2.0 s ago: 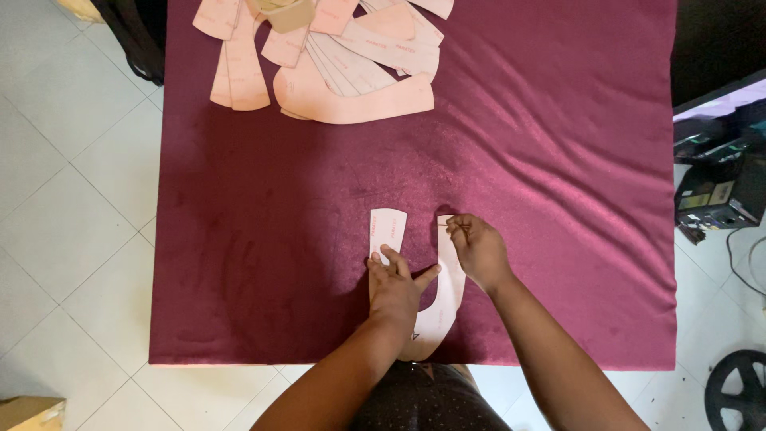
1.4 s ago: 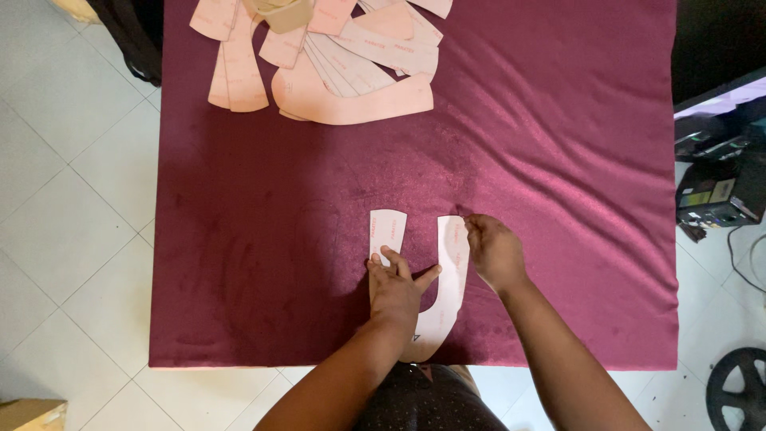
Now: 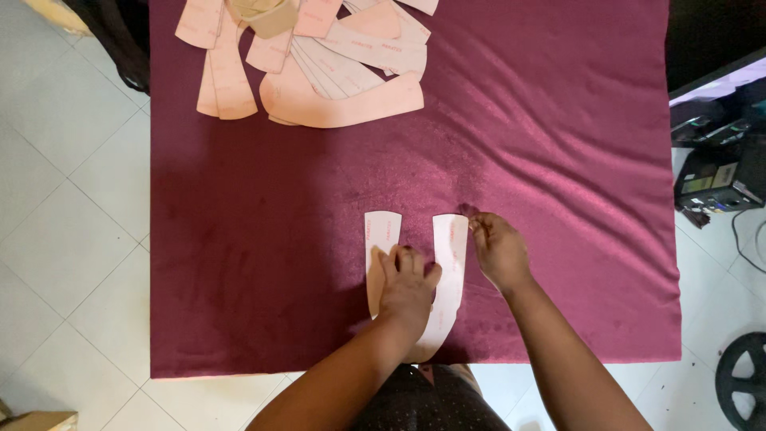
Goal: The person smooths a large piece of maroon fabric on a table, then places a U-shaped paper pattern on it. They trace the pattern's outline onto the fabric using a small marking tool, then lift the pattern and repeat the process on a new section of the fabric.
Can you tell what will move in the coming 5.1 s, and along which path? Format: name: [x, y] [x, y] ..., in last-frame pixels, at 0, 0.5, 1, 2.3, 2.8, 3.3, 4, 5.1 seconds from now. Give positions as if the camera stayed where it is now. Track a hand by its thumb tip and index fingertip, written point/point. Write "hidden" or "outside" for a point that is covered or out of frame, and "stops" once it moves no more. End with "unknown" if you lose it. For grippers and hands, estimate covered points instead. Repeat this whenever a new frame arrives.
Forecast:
small thin marking tool: [473, 219] [475, 223] [467, 270] [471, 269] [473, 222] [475, 236] [459, 327] [426, 357]
left hand: [423, 308]/[435, 262] [441, 288]/[454, 249] [445, 296]/[455, 249] [442, 297]/[448, 256] [445, 298]/[448, 256] [445, 298]/[447, 256] [428, 323]/[448, 257] [409, 328]/[430, 304]
right hand: [474, 225]/[474, 221] [479, 232]/[478, 227] [468, 273]/[468, 274] [471, 275]/[471, 274] [480, 227]/[475, 220] [479, 247]/[477, 241] [463, 337]/[461, 329] [440, 362]/[438, 354]

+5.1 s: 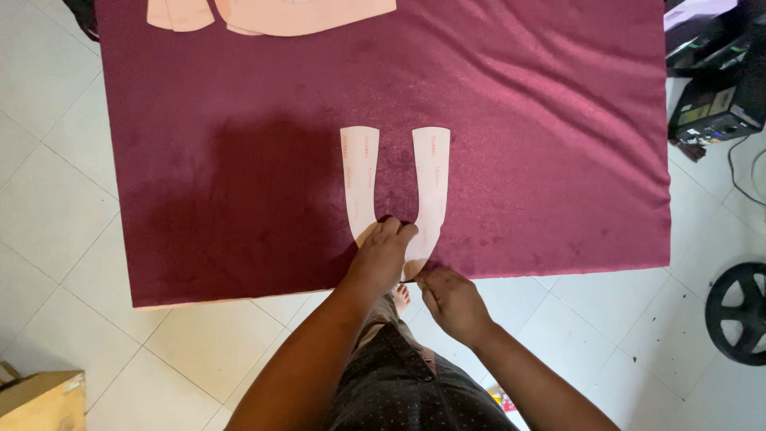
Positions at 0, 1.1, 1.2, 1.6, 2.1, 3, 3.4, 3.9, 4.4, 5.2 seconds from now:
U-shaped pale pink paper pattern: [430, 218] [431, 218] [431, 219] [431, 218] [431, 217] [430, 216] [432, 215] [437, 209] [439, 205] [440, 198]
small thin marking tool: [412, 281] [408, 284] [405, 284] [404, 284] [396, 286] [387, 286] [430, 254] [380, 270] [376, 264] [364, 238]
left hand: [393, 252]/[414, 229] [399, 253]/[417, 227] [403, 265]/[414, 233] [403, 263]/[415, 232] [401, 270]/[411, 235] [400, 264]/[411, 234] [408, 259]/[412, 245] [426, 295]/[421, 275] [424, 295]/[422, 276] [414, 294]/[409, 274]
right hand: [426, 285]/[423, 278] [419, 298]/[414, 289] [416, 300]/[411, 290] [414, 298]/[409, 290] [408, 302]/[401, 294] [399, 296]/[392, 289] [435, 268]/[430, 258] [389, 278]/[382, 272] [390, 273]/[379, 267] [377, 244]/[368, 238]

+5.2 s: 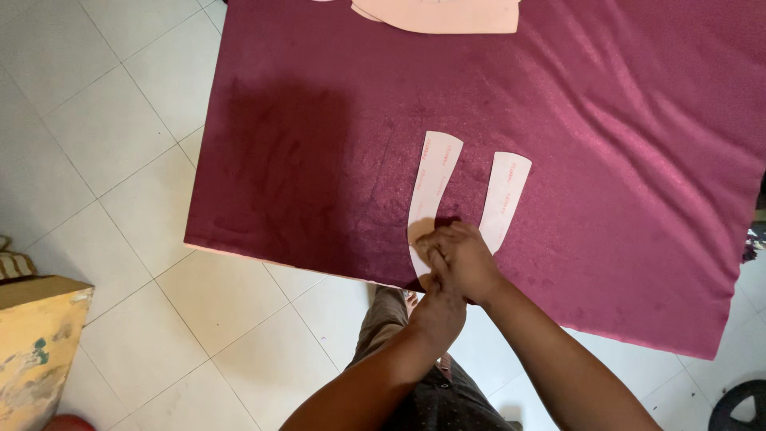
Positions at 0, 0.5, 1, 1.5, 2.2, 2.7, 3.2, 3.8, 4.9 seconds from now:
U-shaped pale pink paper pattern: [496, 225] [497, 223] [497, 222] [489, 240] [464, 204] [538, 184] stops
small thin marking tool: [418, 243] [418, 219] [417, 210] [514, 236] [557, 268] [559, 243] [557, 232] [552, 235] [551, 235]
left hand: [443, 312]/[443, 290] [448, 310]/[444, 292] [449, 309]/[447, 288] [430, 285]/[418, 252] [415, 204]/[428, 192] [433, 198]/[439, 163] [440, 226]/[447, 190] stops
right hand: [429, 253]/[421, 245] [425, 229]/[421, 221] [427, 222]/[422, 214] [512, 240]/[501, 230] [572, 241]/[539, 250] [537, 241]/[530, 243] [533, 228]/[543, 220] [528, 236]/[547, 229] [527, 238]/[547, 226]

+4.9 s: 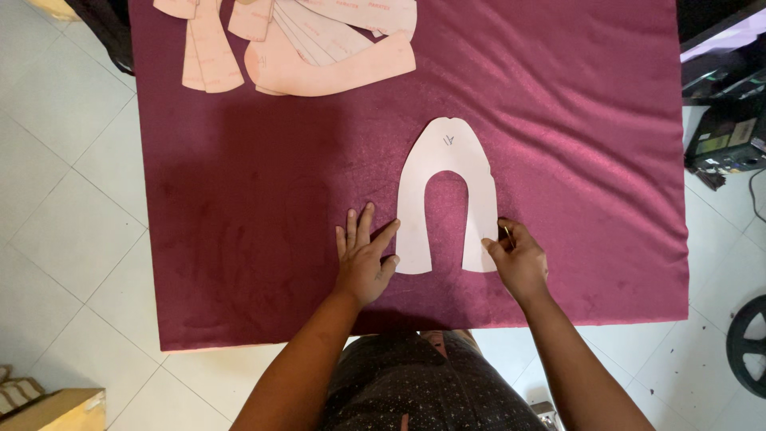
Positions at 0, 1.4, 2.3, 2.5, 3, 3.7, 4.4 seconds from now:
left hand: [396, 259]/[397, 223] [398, 261]/[399, 224] [399, 261]/[399, 223] [398, 261]/[399, 224] [405, 262]/[397, 224] [416, 240]/[420, 200] [443, 238]/[469, 181]

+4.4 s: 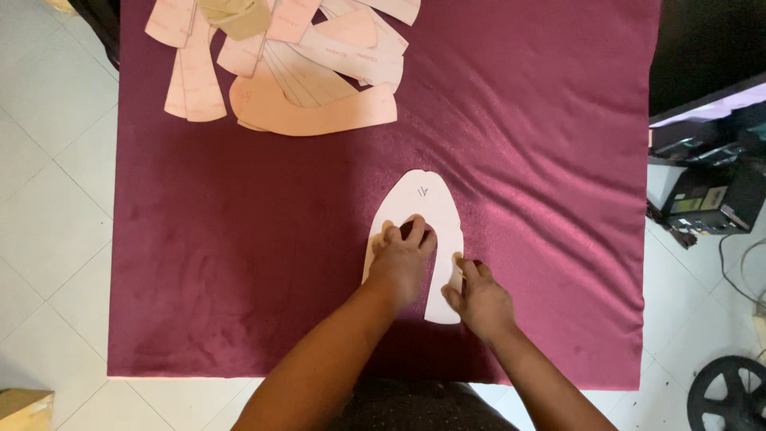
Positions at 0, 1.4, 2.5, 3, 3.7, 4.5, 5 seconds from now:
U-shaped pale pink paper pattern: [448, 237] [454, 261] [452, 259] [454, 248] [451, 235] stops
small thin marking tool: hidden [389, 205] [394, 199] [419, 177] [437, 172] stops
left hand: [403, 281]/[435, 229] [439, 287]/[442, 239] [431, 284]/[435, 226] [429, 287]/[435, 216] [422, 274]/[439, 200] stops
right hand: [446, 290]/[460, 258] [396, 203]/[394, 203] [402, 199]/[401, 196] [420, 178]/[418, 177] [434, 173]/[434, 171] [444, 175]/[444, 172] [444, 174]/[445, 172]

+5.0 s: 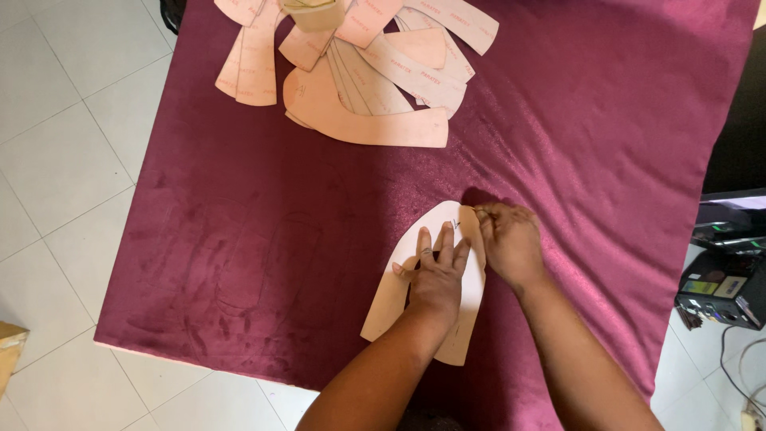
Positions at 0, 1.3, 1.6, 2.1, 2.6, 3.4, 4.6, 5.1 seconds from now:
U-shaped pale pink paper pattern: [473, 273] [472, 279] [474, 277] [472, 279] [472, 277] [473, 290] stops
small thin marking tool: [479, 208] [486, 231] [491, 295] [485, 311] [484, 228] [477, 344] [477, 344] [491, 250]
left hand: [430, 306]/[468, 234] [427, 296]/[468, 237] [429, 300]/[465, 239] [435, 317]/[464, 239] [438, 321]/[467, 238] [444, 326]/[471, 266] [445, 339]/[474, 264] [445, 339]/[473, 265]
right hand: [480, 212]/[480, 209] [492, 242]/[490, 243] [494, 302]/[493, 297] [489, 318]/[488, 318] [486, 232]/[487, 238] [480, 354]/[473, 359] [476, 346]/[474, 354] [490, 253]/[488, 251]

